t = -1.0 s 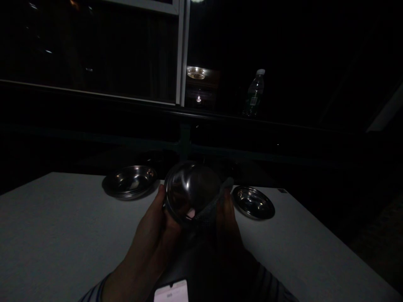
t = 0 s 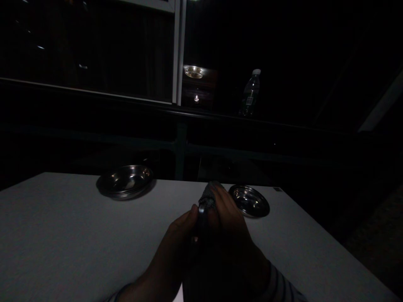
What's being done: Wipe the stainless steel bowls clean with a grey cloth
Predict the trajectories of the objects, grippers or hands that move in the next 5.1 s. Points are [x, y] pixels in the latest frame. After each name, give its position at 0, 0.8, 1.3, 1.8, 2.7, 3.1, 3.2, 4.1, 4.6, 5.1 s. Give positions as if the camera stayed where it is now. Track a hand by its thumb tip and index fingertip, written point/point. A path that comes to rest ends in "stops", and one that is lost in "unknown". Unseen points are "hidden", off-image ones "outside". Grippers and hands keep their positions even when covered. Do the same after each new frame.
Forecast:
stainless steel bowl: [205, 216] [196, 205] [189, 195] [194, 197] [193, 220] [194, 211] [195, 214] [193, 221] [191, 215] [194, 216]
grey cloth: [212, 196] [203, 206] [208, 207] [222, 201] [211, 197] [200, 207] [204, 203] [206, 202] [199, 206] [202, 207]
left hand: [199, 209]/[211, 219] [187, 196]/[198, 201] [168, 185]/[175, 180] [172, 189]/[179, 185] [181, 193]/[189, 211] [180, 192]/[189, 205] [182, 193]/[190, 208] [183, 196]/[192, 214] [182, 197]/[191, 204] [183, 194]/[194, 206]
right hand: [212, 209]/[208, 188] [187, 242]/[178, 226] [196, 237]/[187, 225] [216, 214]/[225, 187] [190, 237]/[191, 209] [182, 247]/[171, 228] [186, 240]/[177, 220] [189, 230]/[185, 208] [183, 250]/[172, 228] [182, 247]/[174, 228]

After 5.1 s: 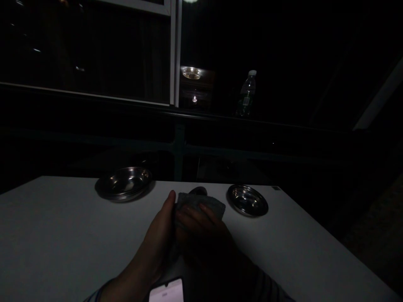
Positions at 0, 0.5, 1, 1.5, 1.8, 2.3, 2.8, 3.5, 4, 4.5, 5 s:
stainless steel bowl: [192, 216] [189, 214] [180, 200] [191, 207] [197, 212] [197, 223] [195, 215] [189, 218] stops
grey cloth: [200, 207] [209, 204] [208, 203] [204, 208] [207, 203] [227, 203] [239, 200] [211, 204] [216, 197] [210, 205] [216, 196]
left hand: [181, 195]/[192, 207] [173, 191]/[180, 201] [160, 187]/[164, 180] unknown
right hand: [181, 248]/[173, 229] [213, 204]/[204, 187] [204, 223]/[210, 197] [188, 242]/[180, 225] [188, 238]/[182, 218] [231, 190]/[223, 191] [240, 184]/[235, 181] [207, 214]/[202, 197] [217, 206]/[208, 194] [208, 214]/[203, 194] [220, 203]/[213, 190]

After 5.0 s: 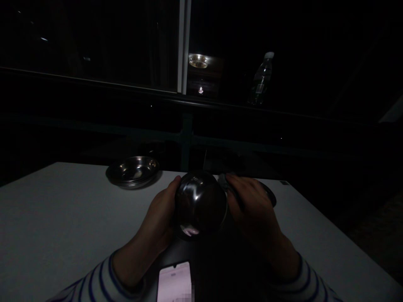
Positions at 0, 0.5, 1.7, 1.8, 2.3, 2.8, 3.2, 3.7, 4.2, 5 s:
stainless steel bowl: [201, 205] [200, 204] [196, 206] [198, 206] [200, 200] [198, 207] stops
grey cloth: [227, 185] [223, 185] [215, 189] [220, 185] [228, 184] [222, 184] [215, 184] [209, 192] [201, 202] [206, 197]
left hand: [186, 181]/[191, 187] [186, 178]/[195, 189] [182, 179]/[190, 187] [184, 179]/[191, 187] [191, 178]/[199, 181] [187, 178]/[191, 186] [185, 178]/[189, 186] [190, 182]/[193, 193] [185, 182]/[189, 190] [185, 184]/[190, 190]
right hand: [230, 192]/[223, 179] [225, 196]/[218, 182] [211, 211]/[202, 196] [220, 202]/[210, 187] [235, 192]/[227, 178] [223, 202]/[217, 185] [215, 206]/[205, 190] [204, 221]/[194, 204] [197, 226]/[186, 217] [201, 225]/[188, 211]

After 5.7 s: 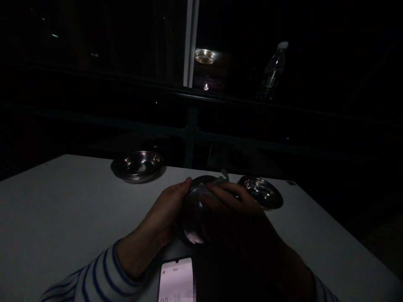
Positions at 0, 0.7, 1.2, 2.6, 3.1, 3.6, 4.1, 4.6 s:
stainless steel bowl: [201, 210] [202, 205] [208, 206] hidden [194, 182] stops
grey cloth: [213, 190] [205, 198] [239, 177] [216, 193] [225, 188] [220, 192] [215, 197] [224, 194]
left hand: [195, 181]/[202, 190] [193, 179]/[198, 188] [191, 178]/[195, 183] unknown
right hand: [210, 218]/[200, 201] [203, 227]/[190, 218] [243, 196]/[235, 176] [218, 216]/[204, 201] [221, 213]/[209, 198] [220, 215]/[208, 200] [211, 225]/[199, 208] [218, 224]/[209, 207]

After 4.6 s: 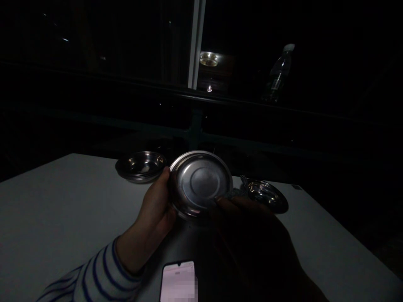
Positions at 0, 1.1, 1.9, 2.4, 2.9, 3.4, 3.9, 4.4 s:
stainless steel bowl: [200, 185] [203, 187] [212, 202] [208, 197] [212, 202] [211, 206] [211, 205] [209, 208]
grey cloth: [229, 197] [226, 200] [221, 195] [211, 204] [222, 197] [231, 194] [224, 197] [234, 191]
left hand: [175, 171]/[182, 168] [177, 173]/[186, 172] [193, 179]/[198, 187] [189, 175]/[194, 182] [194, 176]/[198, 186] [193, 176]/[197, 186] [198, 177]/[200, 188] [203, 180]/[204, 192]
right hand: [223, 227]/[213, 210] [220, 231]/[207, 212] [213, 224]/[202, 206] [203, 229]/[192, 213] [209, 226]/[198, 207] [220, 224]/[209, 206] [217, 230]/[207, 210] [224, 216]/[214, 198]

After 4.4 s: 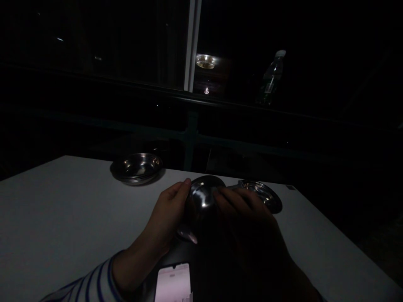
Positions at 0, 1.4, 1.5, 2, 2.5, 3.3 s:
stainless steel bowl: [203, 210] [201, 208] [201, 207] [202, 208] [201, 208] [200, 197]
grey cloth: [227, 192] [217, 195] [221, 191] [222, 190] [216, 195] [208, 206]
left hand: [197, 182]/[198, 194] [196, 182]/[196, 195] [195, 181]/[196, 194] [194, 181]/[197, 191] [193, 182]/[196, 193] [181, 176]/[187, 181]
right hand: [217, 217]/[208, 199] [208, 223]/[201, 201] [210, 220]/[204, 198] [216, 217]/[207, 199] [206, 226]/[195, 207] [197, 240]/[183, 221]

